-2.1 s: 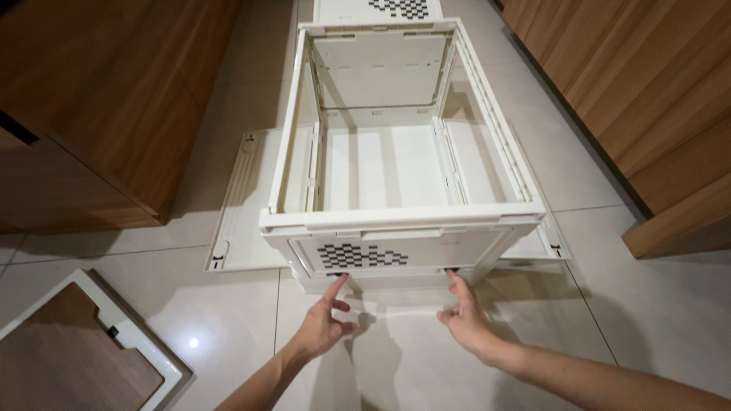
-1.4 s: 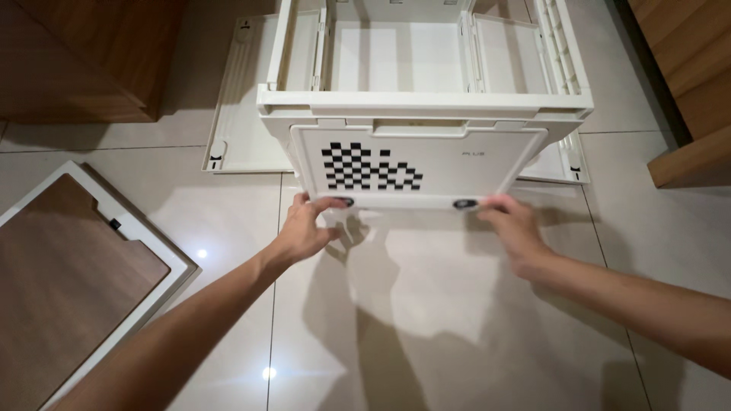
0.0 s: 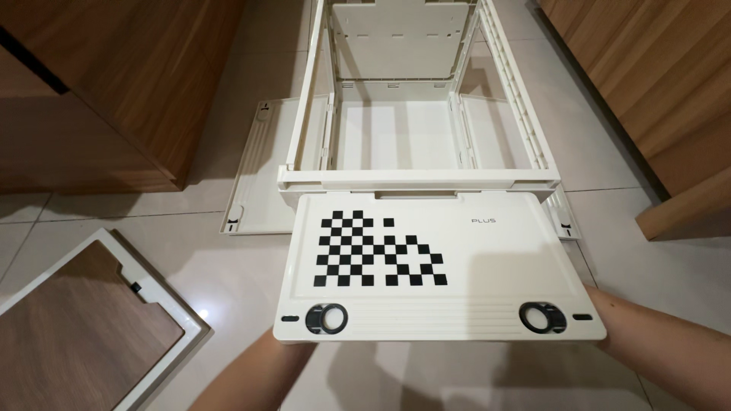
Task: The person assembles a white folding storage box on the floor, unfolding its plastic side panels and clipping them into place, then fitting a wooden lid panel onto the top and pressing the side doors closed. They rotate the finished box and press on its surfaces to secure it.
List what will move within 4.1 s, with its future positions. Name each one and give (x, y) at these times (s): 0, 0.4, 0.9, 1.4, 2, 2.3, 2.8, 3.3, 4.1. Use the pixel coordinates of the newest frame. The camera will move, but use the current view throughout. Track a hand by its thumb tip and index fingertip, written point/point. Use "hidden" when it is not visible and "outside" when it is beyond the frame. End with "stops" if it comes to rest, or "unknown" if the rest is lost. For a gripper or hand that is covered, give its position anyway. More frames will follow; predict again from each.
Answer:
white folding storage box: (411, 160) (412, 162) (414, 158) (411, 156) (408, 155) (409, 154) (409, 150) (411, 147) (410, 124)
left hand: (347, 252)/(364, 249) (377, 223)/(392, 220) (373, 239)/(385, 235) (340, 269)/(351, 266) (333, 257)/(342, 257) (315, 245)/(337, 249) (315, 240)/(325, 236) (335, 241)/(282, 169) (308, 155)/(296, 149)
right hand: (521, 253)/(502, 259) (521, 249)/(503, 256) (513, 239)/(496, 249) (488, 255)/(474, 265) (494, 246)/(479, 256) (521, 240)/(497, 248) (530, 223)/(508, 238) (519, 235)/(551, 183) (435, 182)/(432, 158)

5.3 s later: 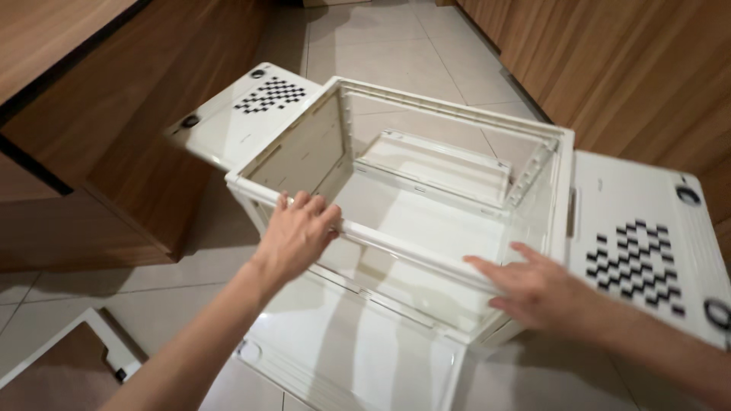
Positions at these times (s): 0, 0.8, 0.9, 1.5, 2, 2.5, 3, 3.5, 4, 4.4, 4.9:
white folding storage box: (405, 217) (426, 197) (432, 194) (517, 161) (429, 223) (438, 223) (449, 216) (467, 214) (458, 210) (463, 203) (487, 189)
left hand: (337, 233)/(333, 221) (373, 260)/(386, 224) (379, 252)/(392, 216) (424, 237)/(453, 191) (358, 321)/(386, 293) (327, 353)/(318, 360) (348, 295)/(340, 279) (348, 305)/(352, 275) (339, 292)/(358, 261) (421, 250)/(430, 227) (599, 233)/(567, 220)
right hand: (493, 304)/(463, 258) (568, 233)/(590, 212) (579, 232)/(598, 210) (635, 248)/(640, 221) (529, 370)/(547, 343) (555, 343)/(546, 355) (582, 267)/(562, 261) (587, 277)/(590, 246) (566, 256)/(588, 220) (619, 256)/(637, 197) (649, 241)/(639, 203)

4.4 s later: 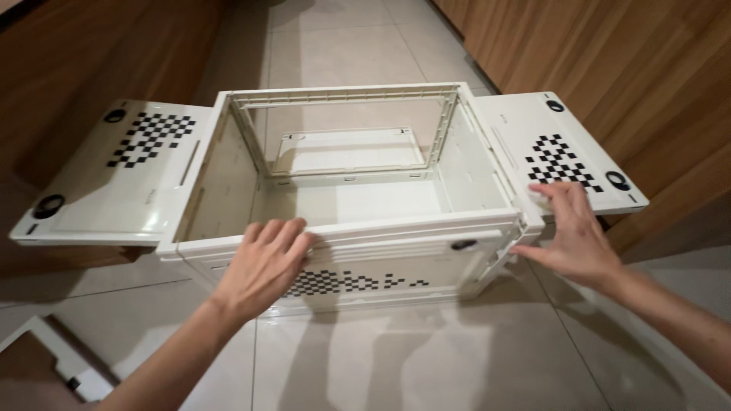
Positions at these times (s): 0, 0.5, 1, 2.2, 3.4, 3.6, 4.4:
white folding storage box: (352, 203) (378, 188) (395, 192) (342, 217) (350, 222) stops
left hand: (305, 257)/(312, 232) (491, 230)/(463, 217) (532, 224)/(512, 220) outside/(333, 392) (244, 283)/(226, 261) (243, 286)/(223, 260) (234, 287)/(207, 259)
right hand: (515, 252)/(532, 191) (544, 235)/(534, 197) (561, 230)/(555, 208) outside/(399, 387) (463, 271)/(444, 227) (470, 267)/(442, 223) (480, 267)/(475, 231)

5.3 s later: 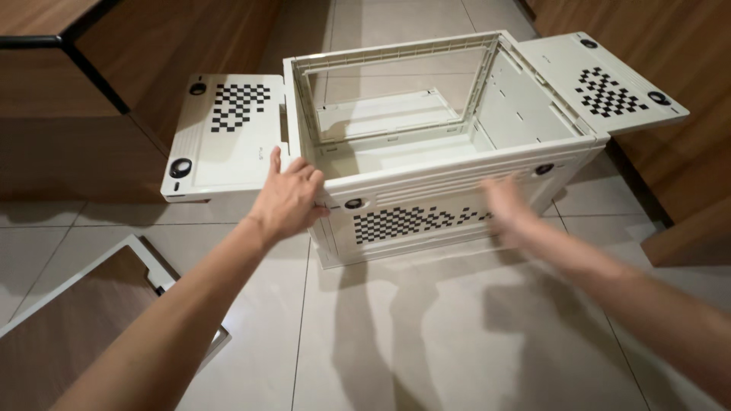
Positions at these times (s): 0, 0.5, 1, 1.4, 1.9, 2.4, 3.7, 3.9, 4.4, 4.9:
white folding storage box: (417, 151) (391, 174) (409, 167) (411, 166) (438, 165) (444, 164) (443, 162) (442, 166) (469, 179) (545, 190)
left hand: (325, 216)/(314, 185) (390, 286)/(371, 257) (352, 210)/(328, 169) (347, 204)/(304, 191) (378, 205)/(353, 202) (386, 214)/(368, 211) (406, 167)/(401, 163) (446, 183)/(446, 183) (461, 211)/(455, 199) (513, 214)/(504, 202)
right hand: (479, 180)/(518, 164) (438, 190)/(490, 172) (401, 217)/(417, 195) (407, 213)/(429, 207) (483, 208)/(496, 198) (533, 201)/(530, 188) (537, 210)/(523, 177) (579, 192)/(573, 157) (608, 205)/(625, 189) (674, 234)/(697, 220)

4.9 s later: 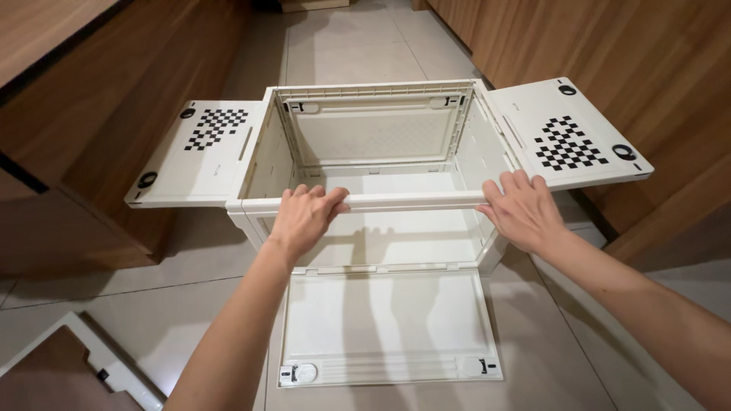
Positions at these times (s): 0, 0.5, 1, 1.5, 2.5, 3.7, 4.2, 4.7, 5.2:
white folding storage box: (380, 185) (383, 149) (408, 150) (447, 121) (530, 53) (486, 84) (486, 94) (500, 94) (494, 101)
left hand: (347, 207)/(342, 198) (304, 241)/(296, 225) (293, 278)/(285, 301) (334, 183)/(320, 167) (426, 108)/(405, 60) (473, 126)/(474, 76) (342, 126)/(344, 102) (354, 138)/(358, 106) (349, 139)/(358, 108)
right hand: (482, 209)/(496, 195) (477, 265)/(471, 229) (537, 261)/(532, 281) (578, 158)/(575, 161) (687, 90)/(727, 40) (656, 113)/(668, 67) (638, 113)/(660, 90) (672, 117)/(695, 96) (667, 118)/(689, 97)

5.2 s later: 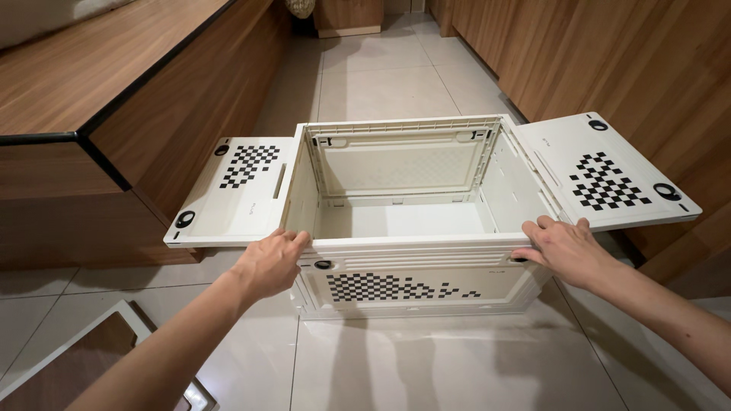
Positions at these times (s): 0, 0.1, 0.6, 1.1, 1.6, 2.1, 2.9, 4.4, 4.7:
white folding storage box: (411, 223) (411, 222) (375, 223) stops
wooden lid with white frame: (89, 363) (89, 363) (89, 363) (89, 363) (120, 381) (132, 388) outside (409, 170) (405, 168)
left hand: (292, 266)/(300, 246) (294, 268)/(301, 244) (244, 262)/(252, 208) (39, 382)/outside outside outside outside (263, 159)/(245, 167) (267, 156)/(251, 160)
right hand: (515, 255)/(536, 238) (514, 255)/(535, 237) (376, 267)/(381, 247) (269, 260)/(282, 259) (230, 284)/(255, 279) (232, 289)/(257, 283) (240, 322)/(273, 294) (571, 160)/(582, 152) (555, 155)/(564, 150)

